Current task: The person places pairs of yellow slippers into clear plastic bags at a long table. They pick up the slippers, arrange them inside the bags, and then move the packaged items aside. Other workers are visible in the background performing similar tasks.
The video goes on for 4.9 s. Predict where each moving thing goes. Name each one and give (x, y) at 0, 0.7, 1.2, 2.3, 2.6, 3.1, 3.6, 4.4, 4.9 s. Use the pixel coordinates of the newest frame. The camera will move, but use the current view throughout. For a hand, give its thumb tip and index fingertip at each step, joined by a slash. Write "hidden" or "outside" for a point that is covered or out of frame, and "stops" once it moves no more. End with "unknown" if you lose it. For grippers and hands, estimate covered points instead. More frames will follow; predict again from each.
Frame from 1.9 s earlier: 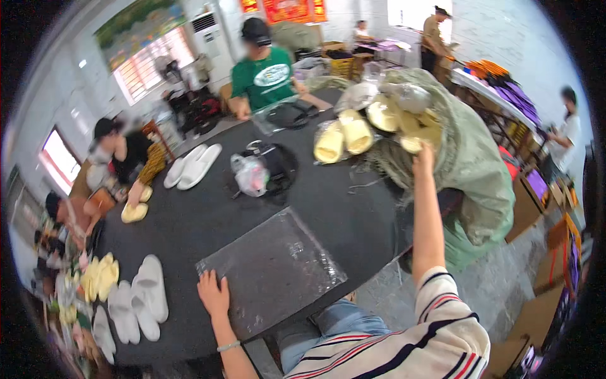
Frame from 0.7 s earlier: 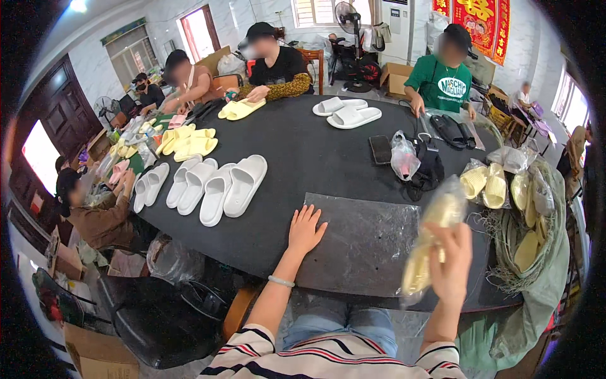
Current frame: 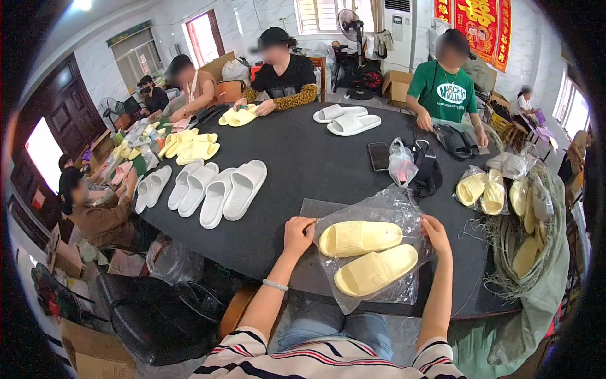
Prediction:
pair of yellow slippers: (367, 254) (361, 256) (337, 250) (339, 253) (341, 256) (343, 254) (346, 251) (442, 261) (463, 232)
clear plastic bag: (371, 248) (373, 247) (368, 246) (365, 246) (365, 249) (364, 249) (367, 245) (361, 249) (351, 250)
left hand: (313, 226)/(314, 219) (304, 226)/(299, 213) (301, 191)/(301, 183) (308, 214)/(308, 205) (311, 217)/(312, 208) (316, 217)/(316, 210) (320, 218)/(317, 209) (317, 219)/(308, 210) (305, 216)/(303, 211)
right hand: (423, 220)/(421, 216) (423, 224)/(423, 228) (422, 261)/(416, 262) (420, 227)/(426, 207) (423, 226)/(430, 224) (370, 264)/(368, 240) (346, 255)/(345, 239) (446, 261)/(451, 250) (460, 238)/(472, 219)

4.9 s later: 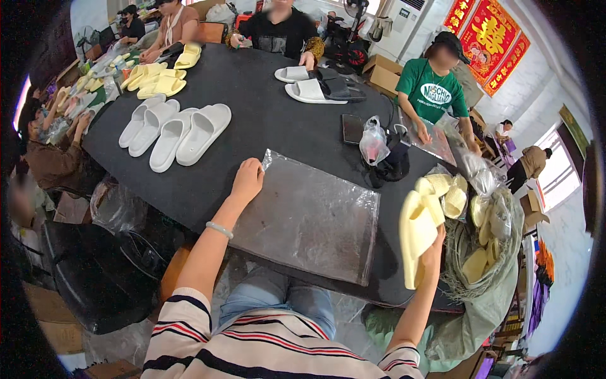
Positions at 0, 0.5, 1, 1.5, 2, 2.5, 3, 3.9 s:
pair of yellow slippers: (421, 226) (299, 198) (301, 202) (296, 200) (267, 186) (233, 167) (212, 152) (176, 131)
left hand: (263, 173)/(262, 167) (264, 176)/(263, 162) (248, 163)/(250, 156) (318, 220)/(317, 200) (289, 191)/(274, 184) (253, 196)/(240, 172) (227, 175)/(212, 155) (203, 154)/(187, 136)
right hand: (419, 230)/(433, 216) (312, 201)/(316, 188) (347, 204)/(347, 196) stops

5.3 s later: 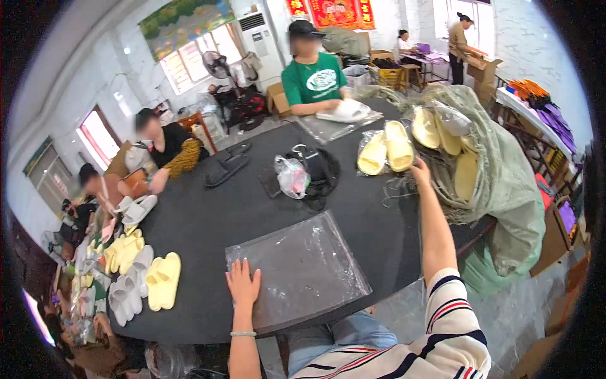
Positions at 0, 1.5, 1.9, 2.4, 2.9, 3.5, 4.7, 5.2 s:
pair of yellow slippers: (386, 150) (375, 203) (324, 231) (288, 264) (294, 269) (287, 265) stops
clear plastic bag: (386, 150) (377, 195) (326, 230) (294, 263) (300, 267) (299, 268) (293, 274) (295, 273)
left hand: (258, 272)/(243, 260) (265, 269)/(248, 257) (276, 273)/(248, 258) (249, 271)/(238, 261) (244, 269)/(234, 261) (230, 255)/(228, 248) (240, 311)/(226, 296) (260, 289)/(246, 277)
right hand: (408, 166)/(414, 155) (400, 215)/(396, 210) (345, 222)/(336, 215) (254, 297)/(240, 280) (349, 257)/(351, 251) (363, 278)/(359, 281) (351, 281)/(351, 293) (319, 236)/(323, 252)

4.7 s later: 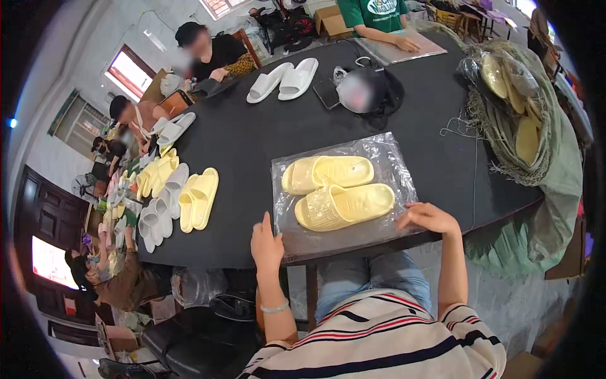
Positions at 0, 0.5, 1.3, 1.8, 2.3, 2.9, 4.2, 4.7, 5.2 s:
pair of yellow slippers: (337, 191) (337, 189) (334, 191) (345, 185) (414, 178) (391, 163) (343, 193) (335, 187) (319, 181)
left hand: (279, 233)/(265, 215) (305, 209)/(291, 195) (308, 213)/(294, 198) (310, 211)/(294, 196) (319, 212)/(295, 196) (321, 213)/(296, 197) (347, 223)/(341, 204) (348, 195)/(334, 175) (331, 187)/(310, 174)
right hand: (407, 213)/(403, 227) (379, 156)/(379, 176) (357, 206)/(346, 183) (350, 191)/(340, 181) (426, 184)/(417, 171) (415, 169)/(407, 151) (361, 169)/(360, 165) (359, 167)/(358, 163) (363, 158)/(360, 155)

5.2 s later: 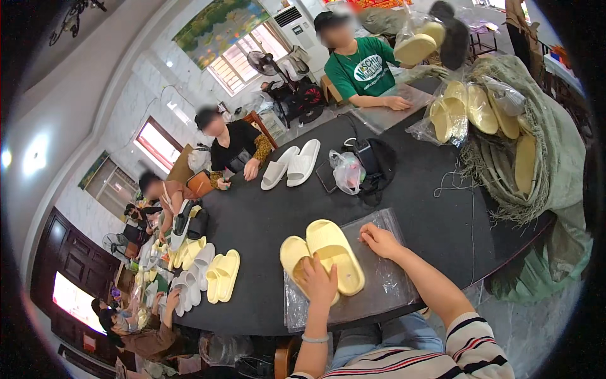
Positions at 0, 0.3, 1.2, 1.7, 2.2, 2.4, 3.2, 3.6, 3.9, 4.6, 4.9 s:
pair of yellow slippers: (322, 262) (277, 264) (242, 298) (229, 296) (224, 296) (224, 296) (218, 297) stops
left hand: (334, 267)/(314, 257) (284, 276)/(270, 269) (265, 311)/(246, 307) (253, 308)/(240, 305) (246, 312)/(232, 305) (245, 313)/(230, 306) (251, 299)/(238, 289) (337, 250)/(327, 236) stops
right hand: (363, 236)/(361, 233) (362, 237)/(360, 235) (364, 241)/(361, 241) (364, 242)/(361, 242) (365, 242)/(362, 241) (364, 242)/(362, 241) (364, 243)/(362, 242) (365, 243)/(362, 241) (362, 244)/(359, 241) (419, 199)/(425, 188) (420, 200)/(425, 198)

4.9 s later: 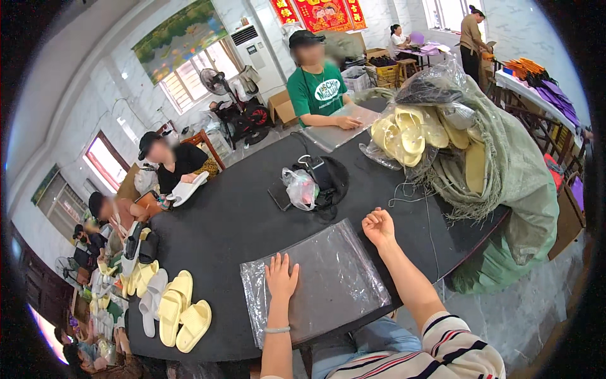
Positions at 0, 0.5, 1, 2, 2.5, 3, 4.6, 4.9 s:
bagged pair of yellow slippers: hidden hidden hidden (399, 146) (370, 145) (363, 145) (307, 281) (310, 281)
right hand: (376, 211)/(382, 208) (381, 206)/(384, 205) (388, 204)/(385, 200) (455, 127)/(451, 125) (365, 134)/(394, 110) (372, 148)/(382, 148) (240, 338)/(217, 339) (367, 203)/(366, 202)

